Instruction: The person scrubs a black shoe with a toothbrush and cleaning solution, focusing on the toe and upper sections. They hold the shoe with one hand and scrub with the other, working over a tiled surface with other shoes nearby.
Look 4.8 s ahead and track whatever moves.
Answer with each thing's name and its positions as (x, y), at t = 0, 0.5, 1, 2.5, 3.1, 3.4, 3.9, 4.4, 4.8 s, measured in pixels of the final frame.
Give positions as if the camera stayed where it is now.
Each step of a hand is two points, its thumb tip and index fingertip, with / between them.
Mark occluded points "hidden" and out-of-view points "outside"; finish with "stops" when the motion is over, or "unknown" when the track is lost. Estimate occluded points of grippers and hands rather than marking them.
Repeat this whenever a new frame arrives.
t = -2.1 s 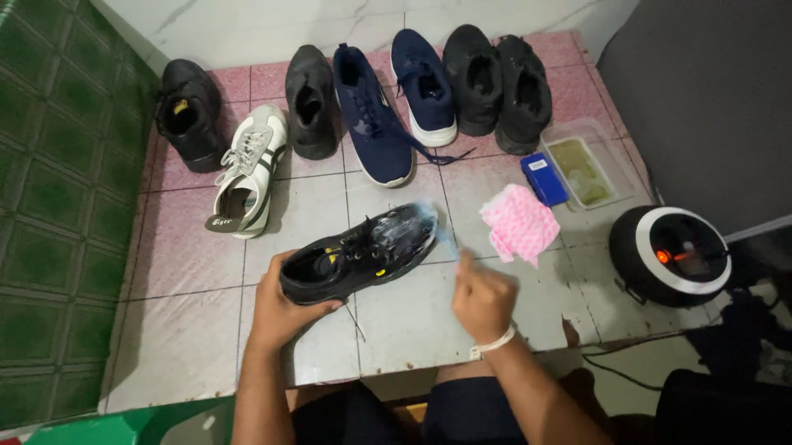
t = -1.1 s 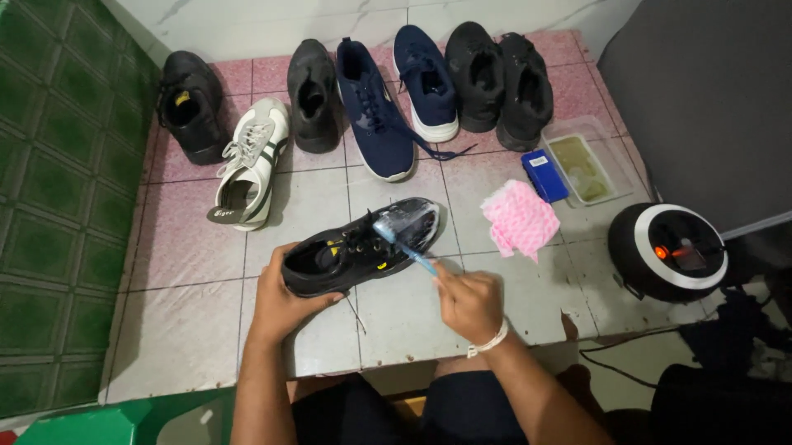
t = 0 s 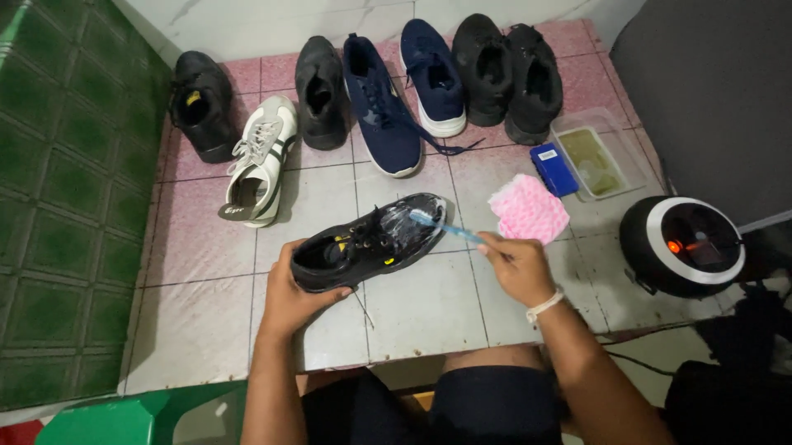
blue toothbrush: (454, 231) (448, 248) (447, 247) (449, 255) (455, 249) (464, 239) (462, 244) (462, 247) (457, 256)
right hand: (482, 248)/(476, 238) (478, 259)/(472, 257) (474, 259)/(472, 259) (478, 265)/(472, 259) (488, 262)/(484, 257) (498, 258)/(496, 250) (494, 257)/(491, 250) (497, 261)/(493, 254) (488, 266)/(486, 260)

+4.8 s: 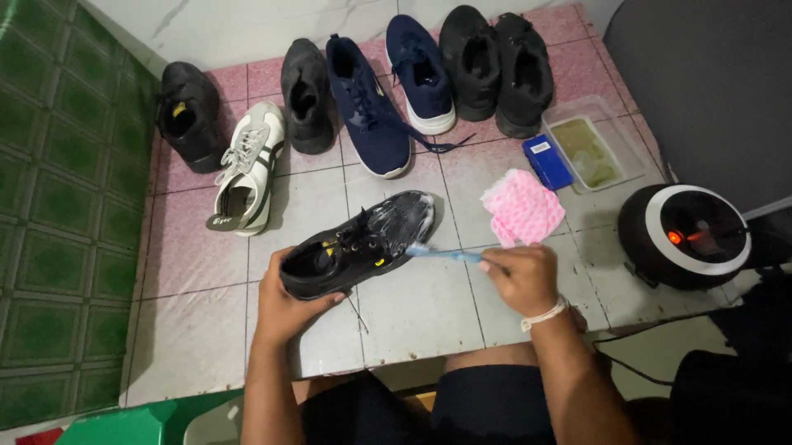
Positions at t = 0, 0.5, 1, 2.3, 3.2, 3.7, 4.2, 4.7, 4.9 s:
blue toothbrush: (450, 255) (436, 265) (433, 259) (447, 237) (431, 250) (431, 251) (435, 240) (434, 240) (458, 216)
right hand: (483, 263)/(480, 258) (471, 269)/(467, 265) (466, 264)/(459, 263) (482, 253)/(479, 246) (465, 263)/(462, 257) (468, 257)/(463, 261) (467, 254)/(463, 252) (465, 254)/(461, 259) (482, 242)/(482, 238)

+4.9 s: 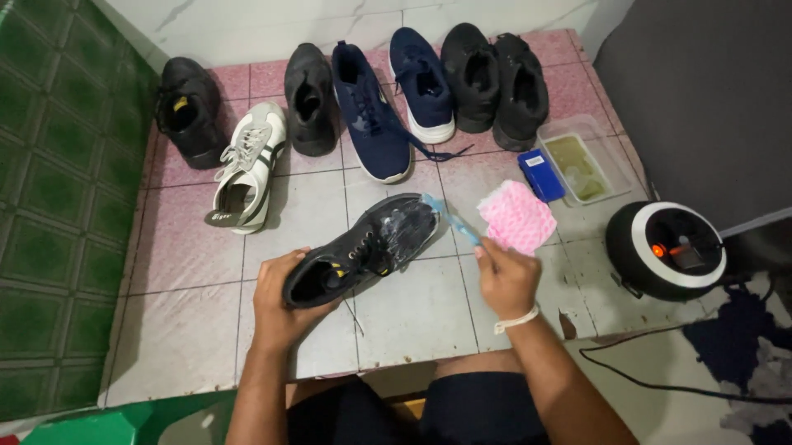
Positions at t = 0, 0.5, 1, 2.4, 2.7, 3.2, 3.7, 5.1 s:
black lace-up shoe with yellow tag: (361, 251) (355, 247) (353, 252) (360, 276) (360, 277) (359, 279) (359, 278) (357, 286)
blue toothbrush: (457, 222) (448, 226) (445, 245) (462, 247) (454, 249) (445, 261) (442, 266) (450, 261)
left hand: (343, 291)/(305, 258) (342, 297)/(300, 253) (333, 305)/(299, 257) (341, 327)/(308, 279) (341, 331)/(307, 282) (342, 330)/(308, 282) (341, 329)/(307, 283) (224, 268)/(239, 268)
right hand: (479, 249)/(479, 245) (473, 251)/(475, 245) (470, 261)/(473, 255) (483, 274)/(482, 269) (469, 276)/(471, 267) (465, 277)/(465, 279) (462, 279)/(472, 298) (472, 273)/(474, 290)

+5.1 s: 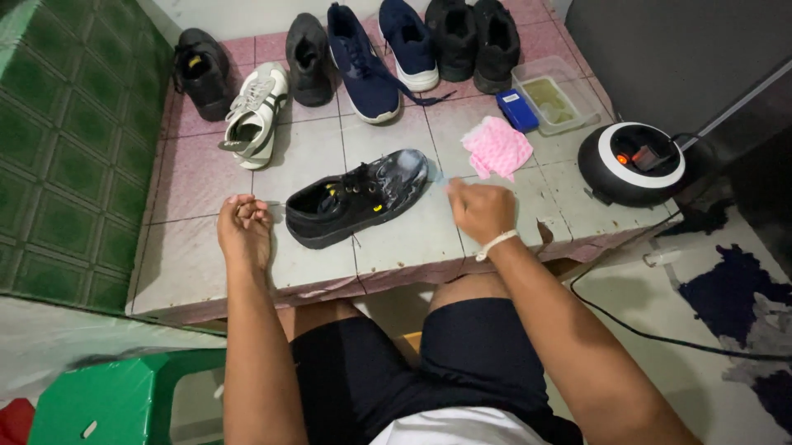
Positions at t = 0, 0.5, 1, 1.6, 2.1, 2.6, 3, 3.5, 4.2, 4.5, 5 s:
blue toothbrush: (436, 176) (440, 172) (432, 172) (425, 187) (431, 176) (429, 171) (421, 196) (430, 182) (428, 183) (429, 173) (429, 174)
right hand: (455, 184)/(459, 203) (457, 190)/(453, 183) (453, 190)/(451, 187) (444, 197)/(454, 211) (453, 187)/(459, 204) (450, 187)/(452, 190) (443, 200)/(453, 217) (454, 189)/(461, 207) (447, 190)/(457, 209) (447, 189)/(455, 195) (445, 190)/(448, 188)

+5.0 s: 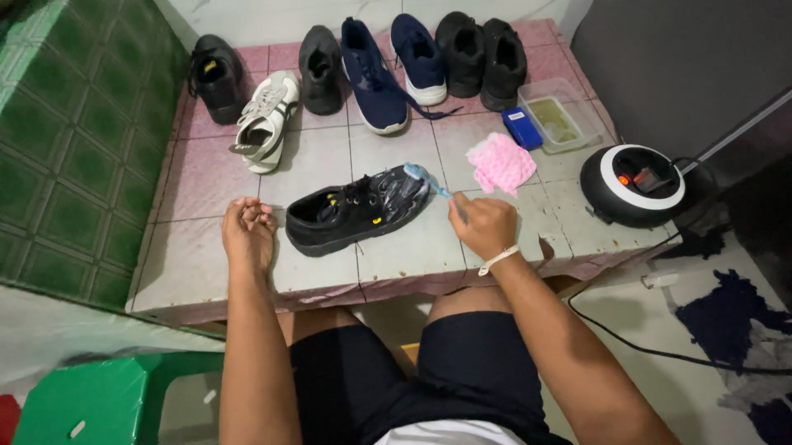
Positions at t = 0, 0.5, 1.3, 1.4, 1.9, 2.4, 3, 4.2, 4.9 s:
blue toothbrush: (436, 185) (435, 186) (437, 183) (439, 184) (438, 183) (438, 185) (439, 187) (442, 214) (429, 200)
left hand: (242, 198)/(253, 201) (243, 198)/(253, 201) (244, 198)/(253, 200) (248, 199)/(258, 199) (335, 240)/(312, 208) stops
right hand: (451, 203)/(454, 200) (451, 202)/(452, 198) (455, 201)/(456, 197) (455, 201)/(455, 197) (456, 201)/(455, 198) (457, 202)/(457, 204) (457, 208)/(460, 206) (458, 237)/(461, 234) (445, 219)/(447, 219)

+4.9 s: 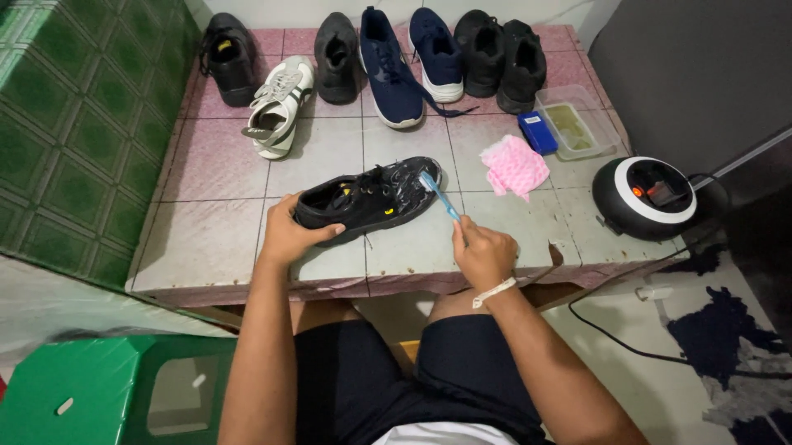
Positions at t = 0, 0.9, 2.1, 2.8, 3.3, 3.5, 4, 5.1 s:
blue toothbrush: (443, 200) (442, 188) (447, 184) (443, 193) (417, 204) (421, 199) (421, 203) (447, 204)
right hand: (458, 221)/(459, 221) (453, 212)/(456, 210) (465, 203)/(464, 216) (459, 203)/(466, 231) (435, 220)/(438, 221) (441, 211)/(449, 235) (441, 217)/(443, 223) (466, 215)/(466, 209)

